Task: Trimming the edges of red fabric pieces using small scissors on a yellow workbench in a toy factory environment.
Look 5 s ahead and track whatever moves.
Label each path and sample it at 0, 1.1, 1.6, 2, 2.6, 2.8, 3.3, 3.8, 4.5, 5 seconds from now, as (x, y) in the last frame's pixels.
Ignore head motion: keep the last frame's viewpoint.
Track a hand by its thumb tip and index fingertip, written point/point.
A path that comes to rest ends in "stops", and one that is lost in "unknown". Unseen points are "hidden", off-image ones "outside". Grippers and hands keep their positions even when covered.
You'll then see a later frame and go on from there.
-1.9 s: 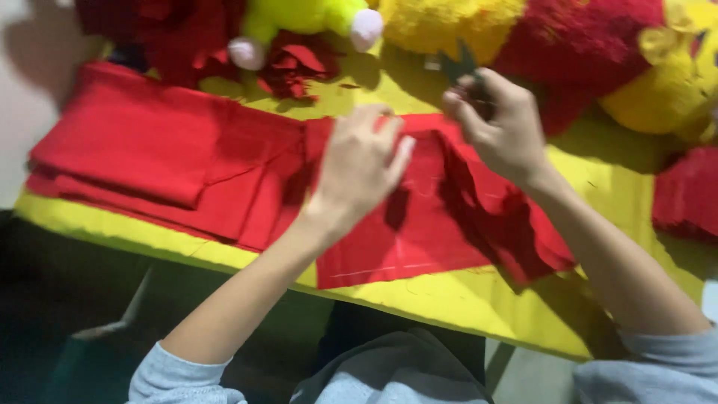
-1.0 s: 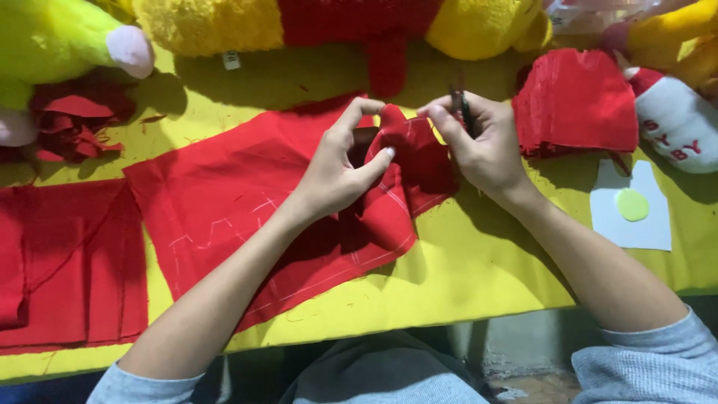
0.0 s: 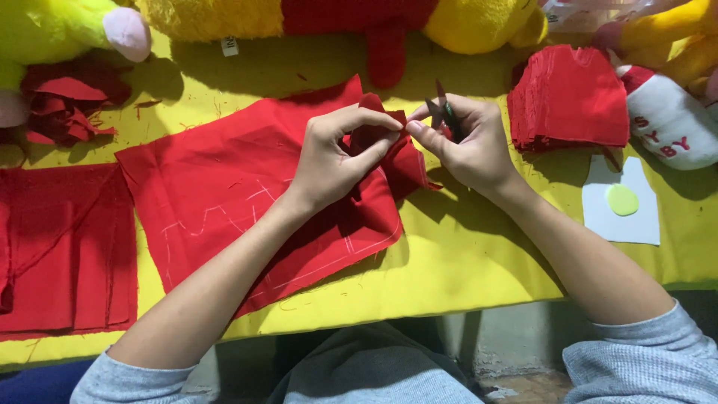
small dark thread scissors: (444, 113) (405, 118) (404, 120) (401, 120) (402, 119) (402, 120) (409, 113) (403, 120) (431, 130) (451, 120)
left hand: (393, 139)/(401, 126) (379, 114)/(349, 80) (379, 116)/(357, 88) (382, 116)/(361, 96) (380, 113)/(361, 97) (378, 113)/(358, 92) (379, 114)/(361, 91) (390, 122)/(379, 100) (386, 119)/(394, 119) (360, 104)/(356, 97)
right hand: (410, 121)/(410, 118) (415, 129)/(401, 102) (410, 131)/(401, 112) (409, 132)/(399, 118) (409, 131)/(399, 118) (409, 128)/(399, 107) (418, 121)/(407, 98) (411, 117)/(403, 141) (397, 139)/(400, 118) (422, 114)/(419, 117)

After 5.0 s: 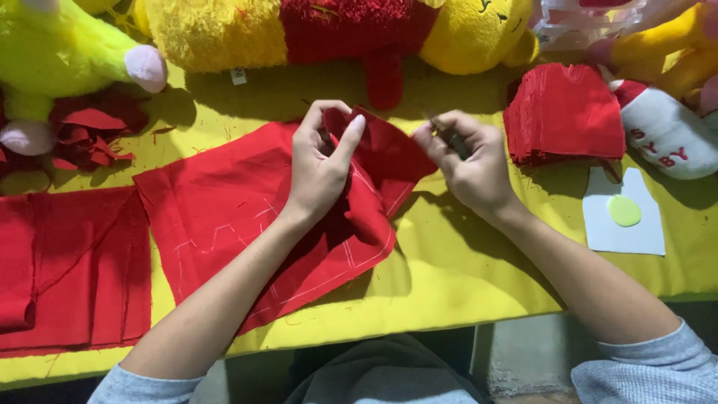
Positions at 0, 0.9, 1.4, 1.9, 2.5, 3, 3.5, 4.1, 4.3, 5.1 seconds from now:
red fabric with chalk markings: (278, 215) (279, 219) (301, 224) (326, 254) (320, 235) stops
small dark thread scissors: (448, 136) (454, 109) (480, 99) (498, 100) (485, 111) (476, 122) (475, 127) (471, 133) (464, 140) (465, 134)
left hand: (360, 123)/(355, 117) (349, 126)/(330, 74) (372, 131)/(362, 95) (400, 167)/(438, 160) (405, 133)/(387, 90) (395, 140)/(421, 143) (397, 140)/(421, 149) (413, 140)/(405, 123) (406, 142)/(383, 110) (423, 153)/(419, 133)
right hand: (419, 130)/(417, 134) (428, 117)/(432, 134) (428, 124)/(449, 123) (448, 130)/(470, 127) (440, 128)/(465, 122) (437, 142)/(458, 138) (437, 136)/(455, 138) (437, 142)/(453, 145) (432, 149)/(451, 151) (435, 148)/(447, 145)

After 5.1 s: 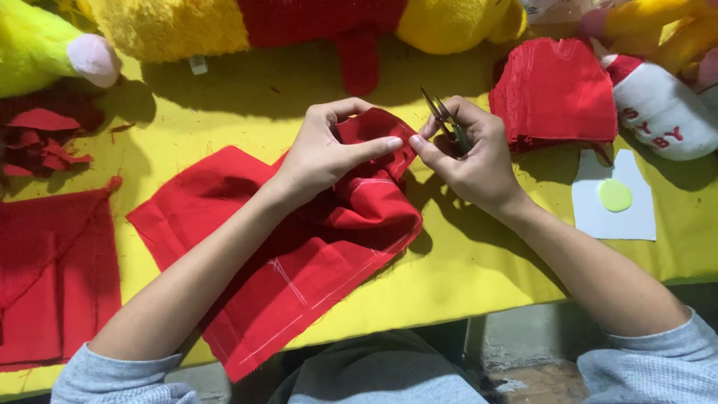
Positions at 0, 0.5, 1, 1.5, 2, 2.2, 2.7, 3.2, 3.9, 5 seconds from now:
small dark thread scissors: (447, 122) (442, 126) (462, 103) (454, 110) (469, 106) (475, 99) (480, 92) (440, 112) (436, 103) (435, 118)
left hand: (401, 146)/(396, 123) (390, 139)/(388, 115) (389, 143)/(380, 107) (396, 143)/(393, 123) (399, 152)/(397, 135) (395, 148)/(398, 128) (395, 146)/(402, 133) (395, 142)/(397, 130) (391, 134)/(393, 125) (390, 132)/(390, 122)
right hand: (415, 138)/(428, 135) (405, 145)/(421, 138) (421, 112)/(439, 121) (409, 131)/(435, 132) (420, 119)/(446, 126) (429, 110)/(452, 122) (455, 91)/(451, 115) (449, 93)/(418, 111) (436, 101)/(417, 133) (447, 111)/(418, 136)

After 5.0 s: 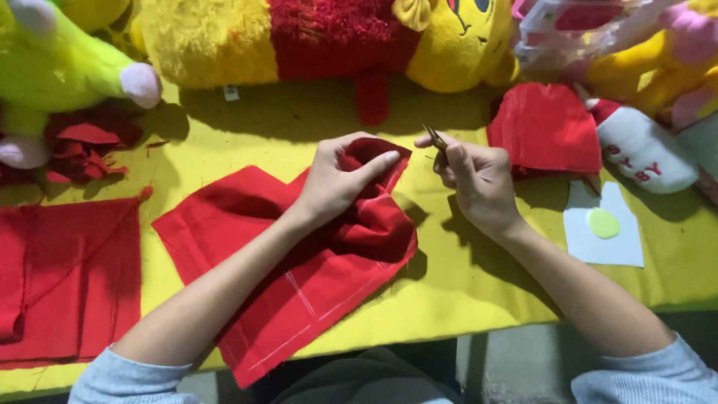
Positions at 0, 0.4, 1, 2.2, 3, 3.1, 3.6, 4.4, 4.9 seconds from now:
small dark thread scissors: (439, 146) (447, 129) (437, 133) (415, 165) (413, 164) (412, 163) stops
left hand: (398, 157)/(398, 148) (399, 157)/(398, 146) (396, 155)/(394, 146) (398, 162)/(399, 154) (399, 168)/(402, 159) (399, 167)/(402, 158) (402, 169)/(405, 159) (402, 177)/(407, 165) (404, 178)/(410, 167)
right hand: (449, 140)/(423, 161) (463, 121)/(429, 141) (451, 129)/(419, 152) (425, 172)/(416, 153) (424, 172)/(414, 154) (421, 172)/(414, 153) (419, 173)/(410, 156) stops

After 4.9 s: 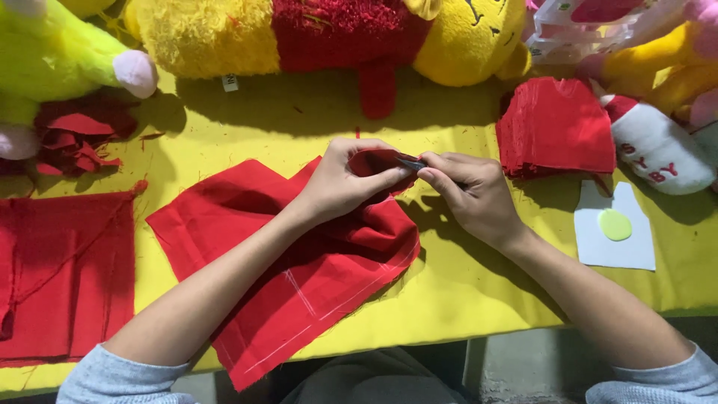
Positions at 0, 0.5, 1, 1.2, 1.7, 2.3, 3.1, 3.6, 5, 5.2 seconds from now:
small dark thread scissors: (413, 163) (410, 162) (413, 157) (419, 153) (416, 160) (435, 139) (460, 137) (456, 153) (437, 148) (445, 145)
left hand: (410, 176)/(416, 165) (415, 178)/(420, 168) (405, 171)/(410, 159) (395, 151)/(405, 145) (397, 159)/(403, 161) (389, 141)/(396, 138) (383, 137)/(385, 132) (411, 163)/(411, 157) (395, 147)/(388, 133) (392, 146)/(386, 137)
right hand: (424, 171)/(412, 154) (422, 168)/(407, 154) (426, 163)/(415, 146) (428, 161)/(416, 147) (427, 166)/(412, 149) (441, 143)/(425, 155) (454, 137)/(459, 176) (428, 155)/(428, 149) (444, 146)/(458, 192) (453, 144)/(458, 189)

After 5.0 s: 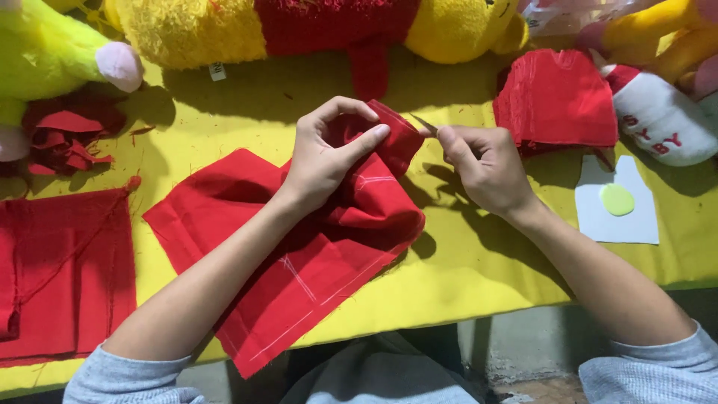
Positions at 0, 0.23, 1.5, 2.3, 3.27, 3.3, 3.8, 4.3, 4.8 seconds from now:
small dark thread scissors: (431, 128) (438, 124) (418, 133) (415, 139) stops
left hand: (387, 129)/(380, 115) (384, 128)/(377, 119) (396, 135)/(387, 106) (397, 142)/(388, 104) (404, 142)/(396, 106) stops
right hand: (438, 125)/(453, 172) (447, 123)/(454, 169) (433, 133)/(453, 187) (423, 146)/(406, 124) stops

